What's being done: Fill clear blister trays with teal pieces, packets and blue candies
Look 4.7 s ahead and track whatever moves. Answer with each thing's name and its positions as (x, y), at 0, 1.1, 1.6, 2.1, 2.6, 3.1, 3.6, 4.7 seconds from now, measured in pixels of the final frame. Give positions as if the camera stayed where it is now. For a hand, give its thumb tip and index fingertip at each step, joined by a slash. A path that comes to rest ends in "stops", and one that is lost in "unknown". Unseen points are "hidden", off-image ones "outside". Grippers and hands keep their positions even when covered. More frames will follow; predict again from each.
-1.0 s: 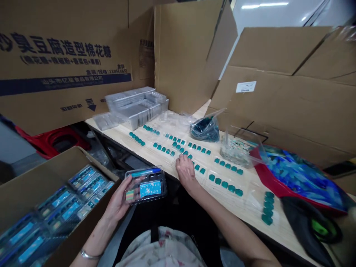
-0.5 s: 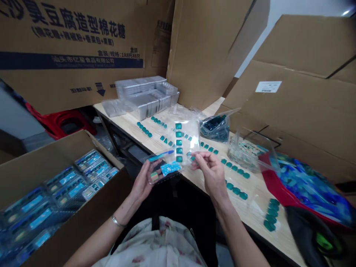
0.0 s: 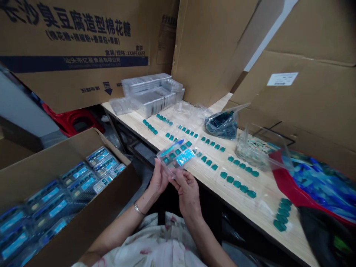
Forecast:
clear blister tray with blue candies: (176, 158) (107, 140) (134, 135) (144, 131) stops
clear insert with teal pieces: (177, 153) (106, 137) (133, 132) (143, 127) stops
clear insert with teal pieces: (150, 127) (148, 128) (161, 125) (176, 132) (190, 148) (235, 158) (232, 157) hidden
left hand: (158, 156)/(169, 151) (96, 143)/(95, 143) (125, 133)/(124, 134) (130, 131)/(127, 129) (180, 145)/(182, 141) (182, 128)/(182, 126) unknown
right hand: (179, 171)/(178, 173) (149, 141)/(146, 143) (161, 141)/(158, 141) (178, 151)/(171, 149) (194, 177)/(185, 168) (235, 175)/(226, 168) (233, 180)/(226, 172) (293, 151)/(284, 148)

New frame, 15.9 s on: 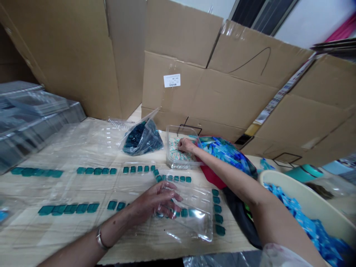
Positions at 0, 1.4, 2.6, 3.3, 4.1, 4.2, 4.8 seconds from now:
clear blister tray: (184, 211) (179, 200) (183, 231) (180, 229) (172, 220) (172, 220) (167, 214)
small beige and green packet: hidden (182, 140) (168, 237) (164, 233) (151, 222) (150, 222) (158, 221)
left hand: (173, 192)/(176, 190) (166, 181)/(168, 180) (169, 206)/(174, 204) (160, 204)/(168, 201) (152, 196)/(160, 195) (152, 195)/(160, 194) (149, 202)/(158, 197)
right hand: (180, 150)/(179, 149) (179, 143)/(179, 138) (177, 258)/(166, 252) (181, 260)/(162, 256) (179, 148)/(180, 146) (180, 147)/(181, 146) (166, 226)/(167, 219)

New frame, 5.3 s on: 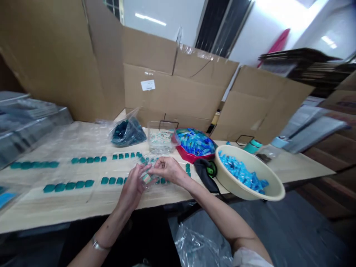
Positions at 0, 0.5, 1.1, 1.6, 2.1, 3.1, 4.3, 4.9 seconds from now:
clear insert with teal pieces: (143, 160) (143, 160) (143, 160) (143, 160) (143, 160) (143, 162) (128, 174) (110, 177)
clear blister tray: (153, 175) (153, 177) (150, 182) (155, 190) (166, 195) (45, 263) (86, 224) (84, 220)
small beige and green packet: (146, 178) (139, 187) (134, 192) (138, 199) (149, 203) outside (57, 254) (73, 239)
blue candy tube: hidden hidden (170, 144) (150, 174) (161, 180) (15, 257) (72, 212) (63, 215)
light blue sachet: hidden hidden hidden hidden hidden (75, 245) (112, 208) (113, 200)
left hand: (141, 166)/(145, 164) (135, 175)/(139, 171) (132, 171)/(140, 171) (137, 179)/(140, 175) (147, 183)/(151, 179) outside/(34, 249) (73, 212)/(89, 201) (79, 211)/(94, 196)
right hand: (152, 167)/(156, 168) (189, 133)/(189, 130) (185, 138)/(181, 134) (201, 157)/(197, 153) (223, 156)/(223, 156) (141, 172)/(145, 161) (150, 161)/(145, 163) (125, 198)/(130, 195)

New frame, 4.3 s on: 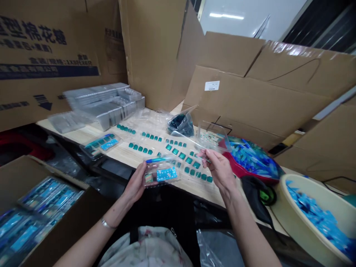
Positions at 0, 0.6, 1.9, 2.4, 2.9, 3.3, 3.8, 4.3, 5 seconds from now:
clear insert with teal pieces: (182, 156) (174, 152) (103, 137) (103, 141) (102, 141) (99, 140) stops
clear blister tray: (161, 172) (164, 168) (104, 143) (103, 146) (103, 146) (101, 143) stops
small beige and green packet: (149, 179) (157, 176) (82, 151) (89, 149) (91, 150) (90, 150) (88, 150) (87, 150) hidden
blue candy tube: (159, 160) (158, 159) (97, 134) (99, 138) stops
light blue sachet: (167, 174) (170, 169) (112, 143) (108, 144) (109, 143) (110, 140) (112, 139) (107, 142) (107, 142)
clear blister tray: hidden hidden hidden hidden (146, 123) (145, 127) (146, 124) (151, 128) (204, 161)
left hand: (147, 163)/(153, 163) (150, 165)/(157, 161) (80, 139)/(83, 138) (88, 141)/(82, 142) (79, 142)/(76, 143) (106, 143)/(108, 136) (118, 140)/(118, 131) (147, 126)/(145, 123) (196, 148)/(198, 150)
right hand: (207, 152)/(200, 152) (182, 171)/(185, 170) (118, 132)/(117, 130) (116, 136)/(115, 137) (141, 126)/(143, 126) (143, 133)/(137, 131) (144, 126)/(141, 126) (168, 122)/(170, 114) (222, 135)/(219, 135)

